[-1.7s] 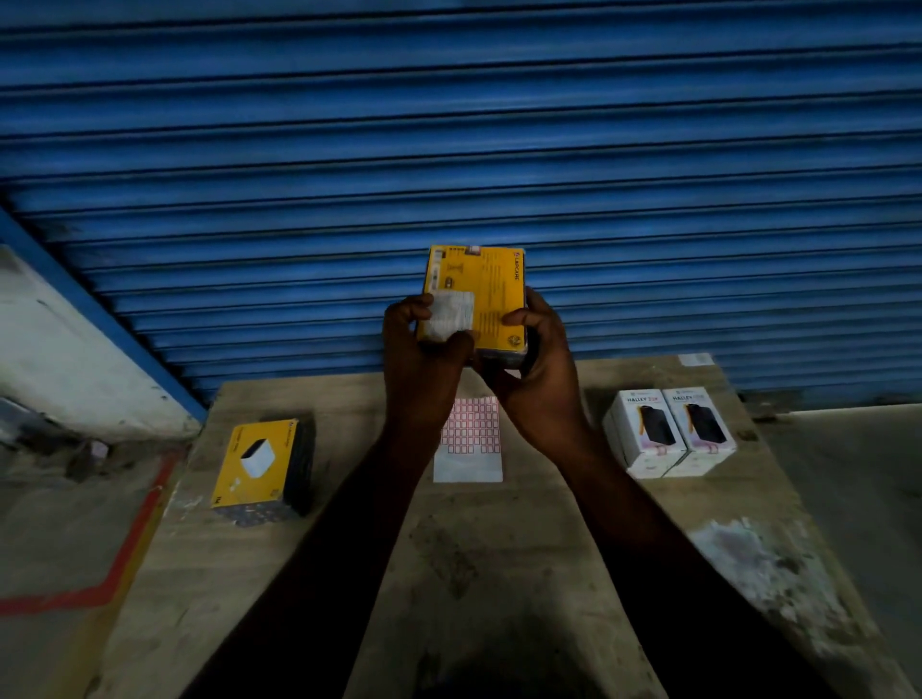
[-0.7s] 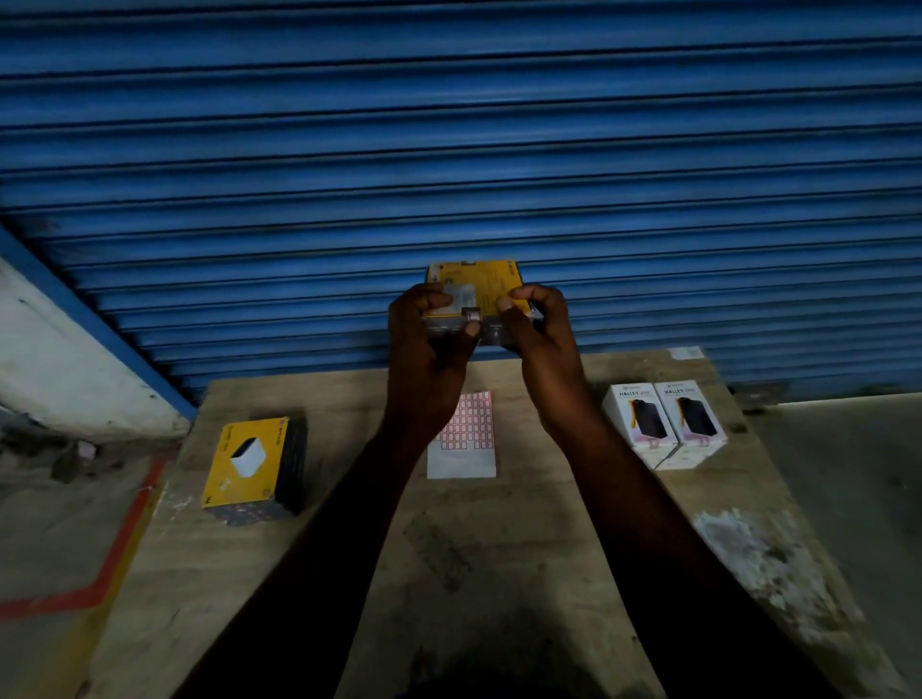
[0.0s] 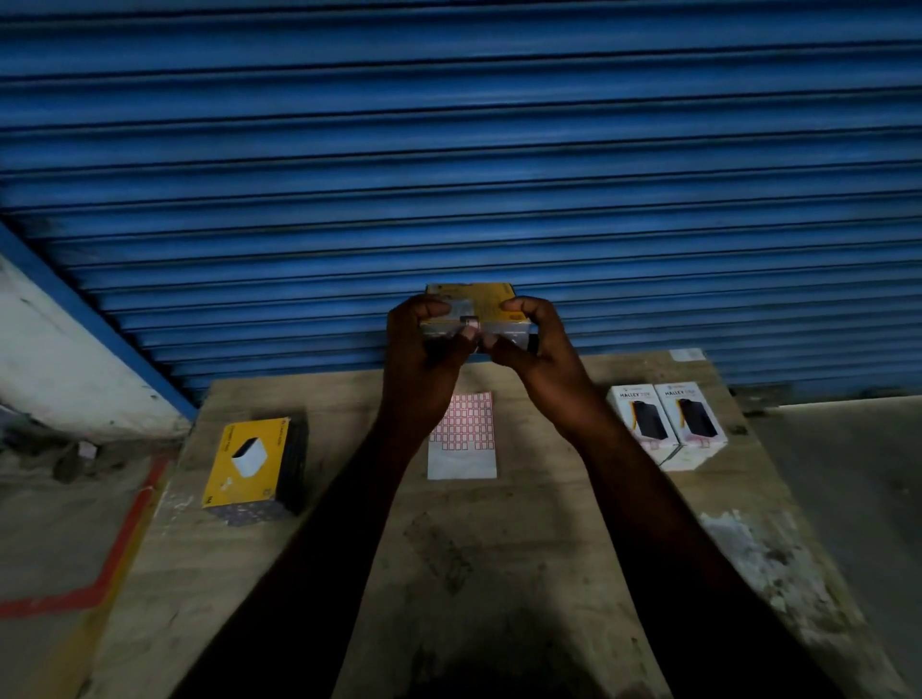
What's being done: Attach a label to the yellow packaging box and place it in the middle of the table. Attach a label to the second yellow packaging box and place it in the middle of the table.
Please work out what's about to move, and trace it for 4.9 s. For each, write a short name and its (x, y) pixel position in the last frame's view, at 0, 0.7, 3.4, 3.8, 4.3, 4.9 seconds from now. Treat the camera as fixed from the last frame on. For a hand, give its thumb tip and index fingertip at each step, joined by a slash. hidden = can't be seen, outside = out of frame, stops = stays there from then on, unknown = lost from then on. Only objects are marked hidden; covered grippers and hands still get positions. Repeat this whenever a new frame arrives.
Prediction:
yellow packaging box: (473, 311) (471, 318) (575, 431) (568, 440) stops
left hand: (470, 330)/(443, 303) (466, 344)/(443, 326) (534, 445)/(530, 428) (429, 444)/(427, 428) (248, 476)/(249, 456) (222, 495)/(212, 473)
right hand: (480, 338)/(502, 304) (503, 338)/(503, 328) (571, 471)/(577, 442) (483, 453)/(483, 428) (298, 484)/(309, 453) (256, 502)/(278, 454)

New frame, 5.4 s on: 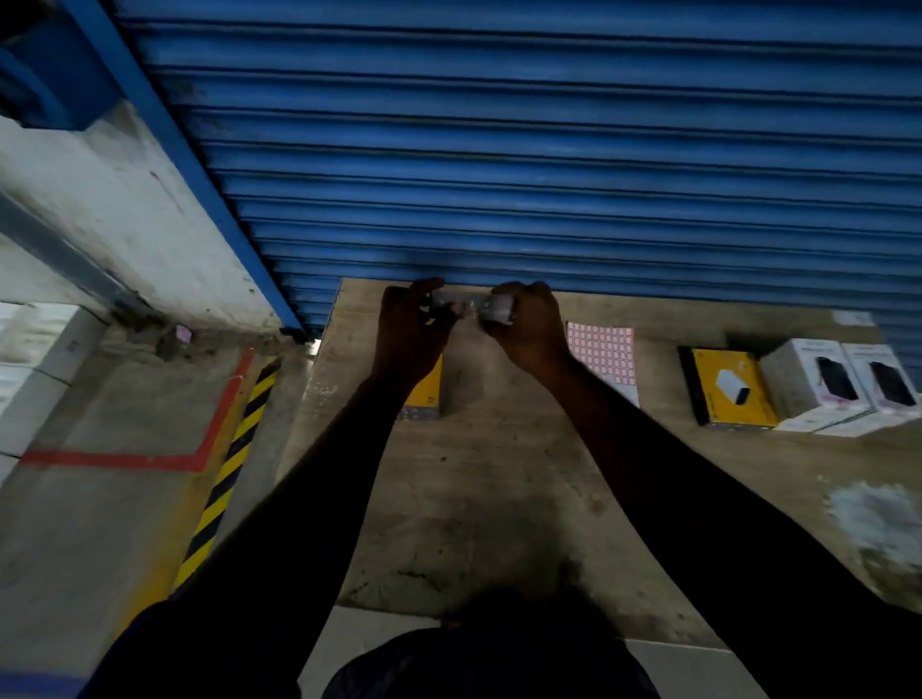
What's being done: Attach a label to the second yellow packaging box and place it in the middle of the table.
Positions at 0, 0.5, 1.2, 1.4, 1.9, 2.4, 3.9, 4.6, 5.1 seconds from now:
yellow packaging box: (470, 307) (613, 251) (742, 223) (744, 223) (716, 245) (711, 245) (717, 246) (724, 245) (723, 250)
left hand: (458, 309)/(438, 283) (621, 226)/(593, 198) (783, 193)/(750, 159) (785, 196)/(752, 160) (757, 206)/(724, 175) (754, 199)/(737, 162) (752, 188)/(761, 164) (770, 182)/(770, 162) (762, 182)/(762, 164)
right hand: (477, 328)/(492, 304) (639, 236)/(660, 189) (798, 208)/(816, 172) (805, 201)/(816, 176) (788, 194)/(777, 192) (795, 181)/(781, 182) (790, 182)/(782, 176) (802, 174)/(794, 163) (786, 206)/(808, 119)

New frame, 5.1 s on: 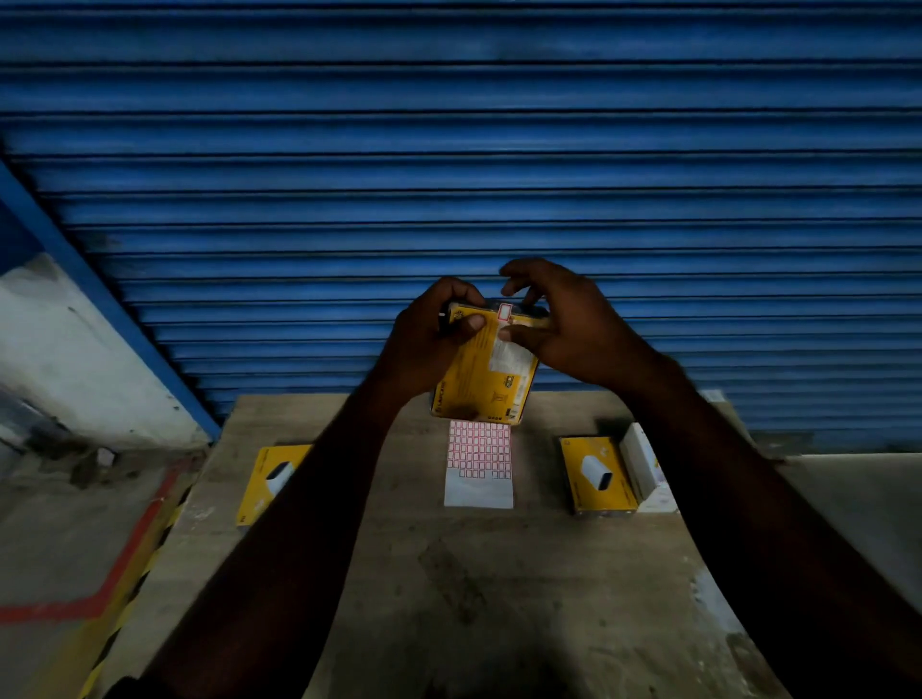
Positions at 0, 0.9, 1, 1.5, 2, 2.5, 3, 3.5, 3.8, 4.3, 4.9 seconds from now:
yellow packaging box: (487, 365) (488, 368) (487, 367) (489, 354) (495, 348) (496, 356) (498, 364) (510, 377) (505, 376) (480, 337) (492, 325)
small red and white label: hidden hidden hidden hidden hidden hidden hidden hidden hidden (500, 394) (497, 335)
left hand: (481, 316)/(480, 302) (484, 307)/(470, 301) (488, 307)/(463, 296) (475, 303)/(450, 279) (494, 317)/(456, 281) (471, 313)/(463, 301) (467, 300)/(472, 297) (522, 330)/(478, 281) (500, 338)/(478, 284) (459, 303)/(417, 273) (492, 358)/(480, 317)
right hand: (502, 333)/(503, 270) (506, 336)/(508, 289) (505, 325)/(504, 287) (494, 341)/(512, 291) (500, 337)/(518, 289) (490, 324)/(509, 294) (498, 324)/(512, 303) (541, 290)/(528, 297) (535, 302)/(545, 287) (504, 358)/(519, 340) (536, 328)/(515, 330)

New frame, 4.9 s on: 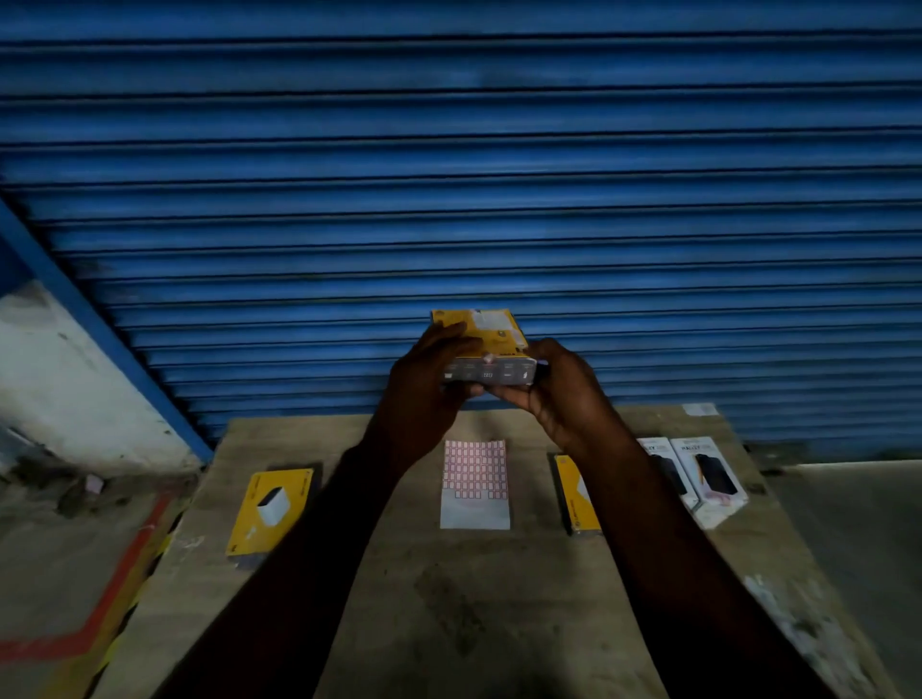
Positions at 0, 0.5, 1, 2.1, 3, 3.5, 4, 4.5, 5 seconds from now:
yellow packaging box: (483, 347) (493, 355) (498, 358) (510, 369) (504, 366) stops
small red and white label: (488, 357) (492, 343) (495, 342) (528, 325) (513, 344) (504, 350) stops
left hand: (483, 381)/(470, 340) (487, 373)/(478, 330) (492, 377)/(483, 331) (501, 384)/(496, 344) stops
right hand: (526, 350)/(506, 352) (489, 362)/(495, 332) (506, 346)/(502, 338) (533, 324)/(530, 322) (521, 337)/(512, 335) (513, 341)/(499, 339) (504, 353)/(496, 341) stops

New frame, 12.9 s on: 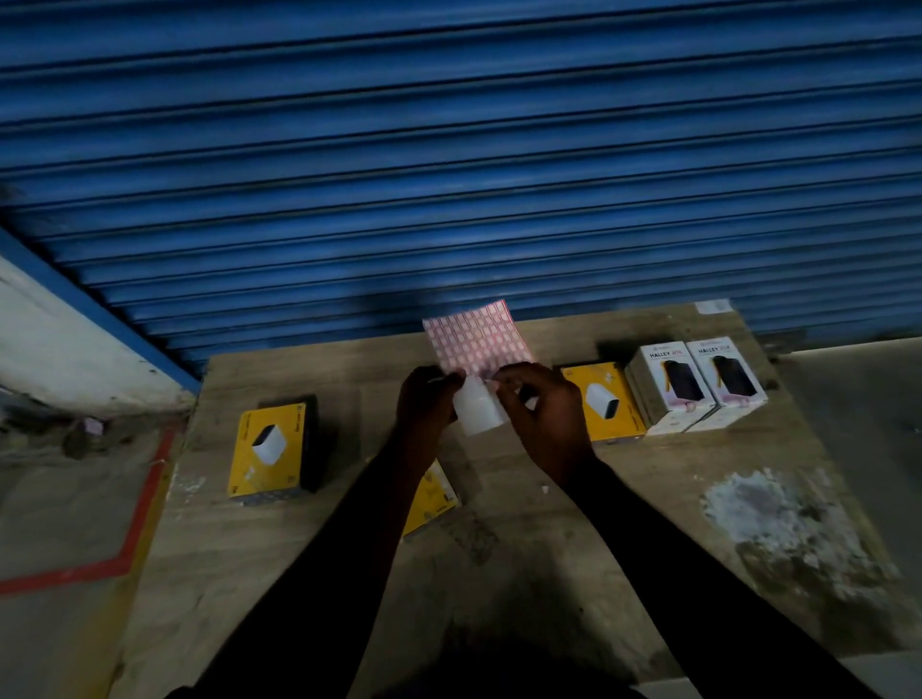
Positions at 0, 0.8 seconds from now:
sheet of red and white labels: (480, 363) (492, 420)
left hand: (463, 373)/(459, 373) (492, 409)/(496, 419)
right hand: (502, 381)/(495, 379) (500, 429)/(507, 418)

